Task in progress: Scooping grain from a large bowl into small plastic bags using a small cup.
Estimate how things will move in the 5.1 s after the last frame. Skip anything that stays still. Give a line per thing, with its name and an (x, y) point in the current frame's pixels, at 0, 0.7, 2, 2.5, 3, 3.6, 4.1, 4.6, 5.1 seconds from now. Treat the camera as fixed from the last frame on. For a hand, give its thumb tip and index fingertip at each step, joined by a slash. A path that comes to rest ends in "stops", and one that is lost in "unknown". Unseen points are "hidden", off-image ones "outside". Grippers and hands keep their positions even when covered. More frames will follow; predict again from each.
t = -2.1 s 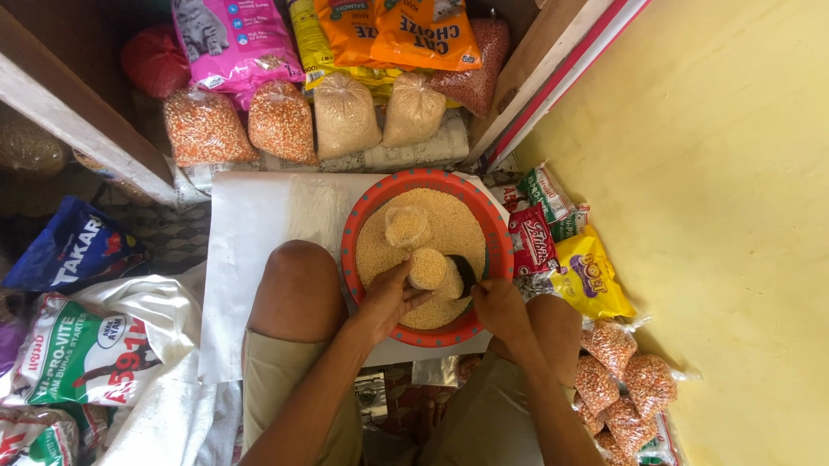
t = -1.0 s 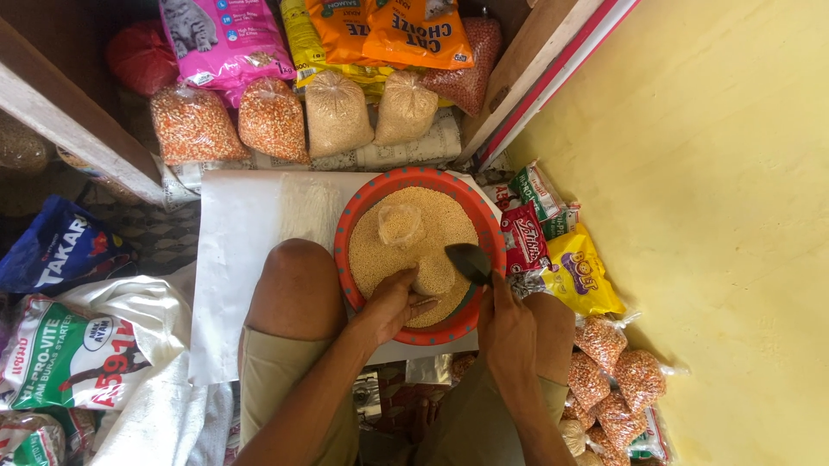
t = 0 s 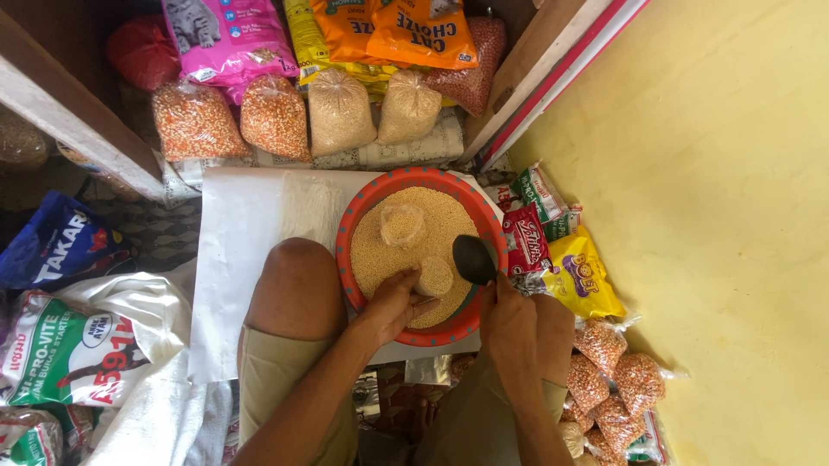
black plastic scoop: (474, 260) (442, 269) (456, 281) stops
small clear plastic cup: (433, 277) (429, 281) (435, 277) (451, 275) (434, 252) (415, 234) (417, 227) (410, 224) (443, 229)
left hand: (418, 264)/(426, 270) (413, 265)/(421, 268) (419, 257)/(429, 270) (415, 283)/(424, 264) (388, 217)/(382, 206) (393, 220)/(397, 213) (395, 218)/(396, 213) (393, 220)/(394, 207) (384, 214)/(388, 206)
right hand: (497, 286)/(498, 275) (462, 293)/(462, 290) (432, 307)/(444, 250) (439, 293)/(459, 252) (423, 274)/(444, 230) (404, 251)/(426, 203) (402, 246)/(412, 206) (407, 249)/(400, 202) (418, 248)/(441, 204)

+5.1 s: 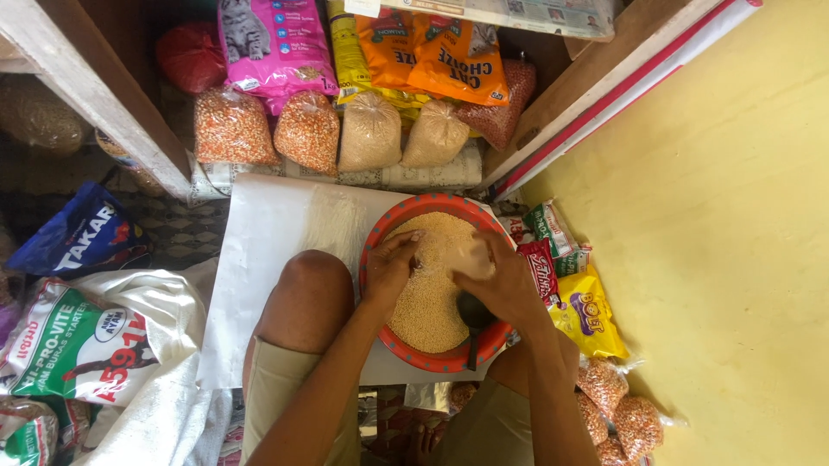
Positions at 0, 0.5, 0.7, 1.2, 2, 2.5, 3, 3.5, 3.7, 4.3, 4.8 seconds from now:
small clear plastic cup: (473, 260) (453, 303) stops
small clear bag of grain: (431, 256) (432, 256) (432, 256) (441, 257) (462, 251) (451, 247) (452, 253) stops
left hand: (417, 239)/(421, 232) (418, 238)/(422, 233) (422, 239)/(423, 233) (434, 239)/(433, 231) (459, 225)/(459, 212) (473, 218)/(453, 184) (459, 261)/(464, 250) (461, 246)/(457, 251) (460, 248)/(456, 254) (456, 250)/(453, 256) (459, 252)/(452, 261)
right hand: (450, 277)/(475, 237) (447, 254)/(450, 238) (447, 246)/(444, 248) (463, 249)/(460, 243) (489, 259)/(493, 206) (470, 228)/(462, 231) (462, 232)/(465, 257) (494, 202)/(489, 238) (510, 200)/(505, 239) (481, 223)/(487, 224) (479, 217)/(476, 228)

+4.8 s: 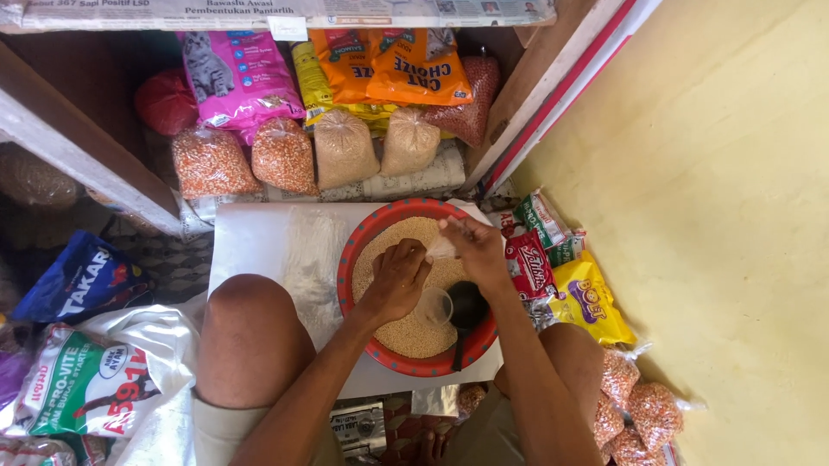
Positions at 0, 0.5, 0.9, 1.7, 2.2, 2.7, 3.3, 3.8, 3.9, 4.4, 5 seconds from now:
small clear bag of grain: (429, 260) (424, 266) (425, 269) (428, 267) (424, 273) (426, 278) (419, 285) (413, 284) (413, 285) (416, 286) (420, 288)
right hand: (441, 223)/(442, 235) (427, 251)/(413, 220) (454, 251)/(450, 267) (448, 237)/(446, 247) (441, 257)/(427, 255) (441, 265)/(440, 260) (435, 268)/(440, 268) (427, 271)/(423, 263) (423, 272)/(421, 263) (430, 271)/(430, 268) (435, 266)/(431, 265)

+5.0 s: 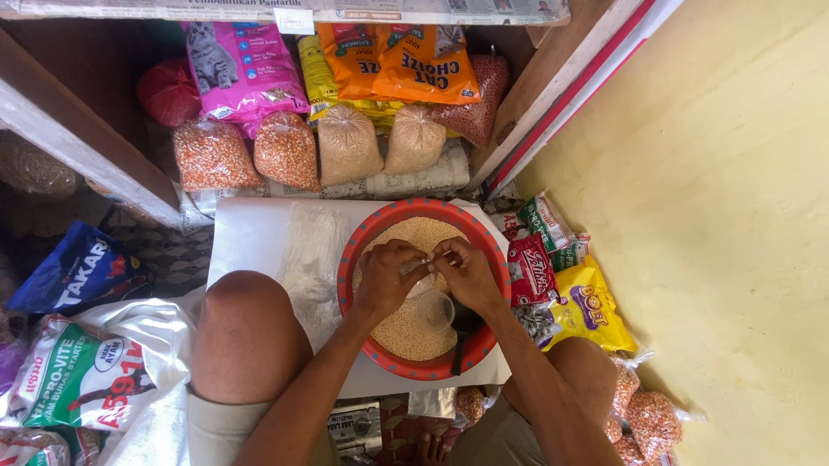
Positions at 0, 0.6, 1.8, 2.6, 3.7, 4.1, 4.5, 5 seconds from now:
small clear bag of grain: (422, 282) (427, 283) (459, 255) (495, 286) (611, 461) outside outside (613, 430)
left hand: (429, 269)/(429, 262) (429, 267)/(432, 266) (416, 255)/(416, 253) (422, 274)/(429, 275) (413, 315)/(409, 310) (411, 318)/(404, 317) (407, 335)/(402, 335) (375, 360)/(374, 361)
right hand: (438, 260)/(434, 260) (437, 261)/(435, 257) (447, 253)/(457, 247) (467, 246)/(470, 254) (553, 447)/(561, 413) outside outside (550, 407)/(576, 413)

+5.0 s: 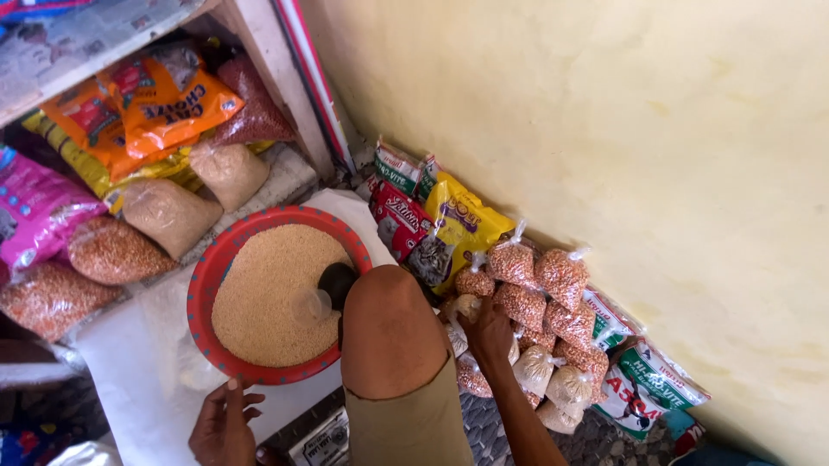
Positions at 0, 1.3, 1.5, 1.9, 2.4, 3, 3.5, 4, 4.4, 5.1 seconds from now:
black plastic scoop: (338, 285) (338, 285) (338, 285) (338, 285) (342, 281) (332, 266) (292, 266) (252, 292) (319, 271) (311, 258)
small clear plastic cup: (313, 306) (313, 306) (313, 306) (314, 281) (278, 336) (259, 340) stops
small clear bag of grain: (466, 312) (196, 356) stops
left hand: (235, 386)/(239, 386) (285, 358)/(297, 361) (292, 356)/(302, 357) (287, 361)/(299, 367) (236, 335)/(229, 321) (181, 351)/(226, 327) (176, 359)/(226, 333) stops
right hand: (459, 316)/(482, 307) (383, 223)/(364, 207) (291, 287)/(320, 284) (294, 276)/(310, 276) (277, 310)/(315, 329) (325, 274)/(331, 258) (296, 270)/(268, 257) (248, 290)/(217, 277) (323, 262)/(288, 259) (321, 267)/(291, 248)

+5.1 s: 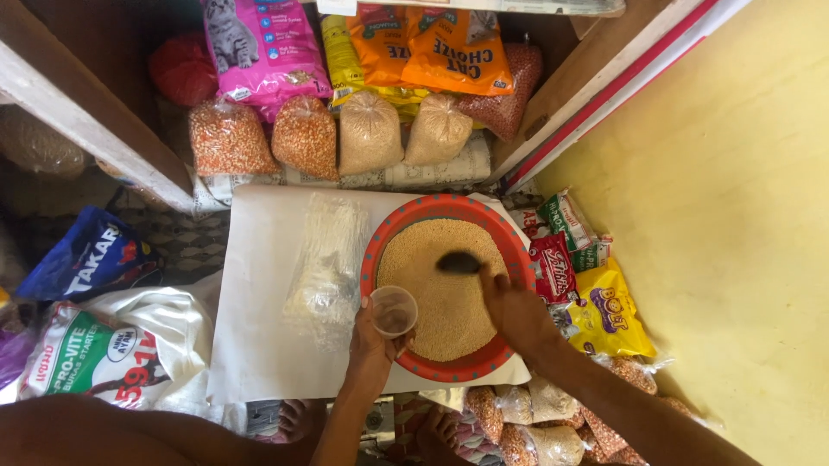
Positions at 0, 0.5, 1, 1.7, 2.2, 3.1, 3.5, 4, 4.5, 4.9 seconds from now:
black plastic scoop: (459, 264) (468, 287) (472, 281) (493, 267) (484, 276) (473, 270) (482, 270) stops
small clear plastic cup: (391, 312) (407, 304) (447, 294) (429, 291) (434, 288) (442, 290) (445, 294) stops
left hand: (364, 299)/(400, 303) (386, 291)/(409, 287) (429, 277)/(445, 293) (405, 281)/(430, 287) (410, 284)/(431, 286) (418, 288)/(435, 294) (421, 292)/(438, 297) stops
right hand: (501, 295)/(489, 262) (494, 301)/(495, 307) (505, 299)/(506, 306) (521, 293)/(524, 271) (514, 295)/(508, 308) (502, 302)/(502, 287) (509, 304)/(514, 285) (508, 302)/(512, 280) (508, 304)/(515, 287) (510, 296)/(520, 282)

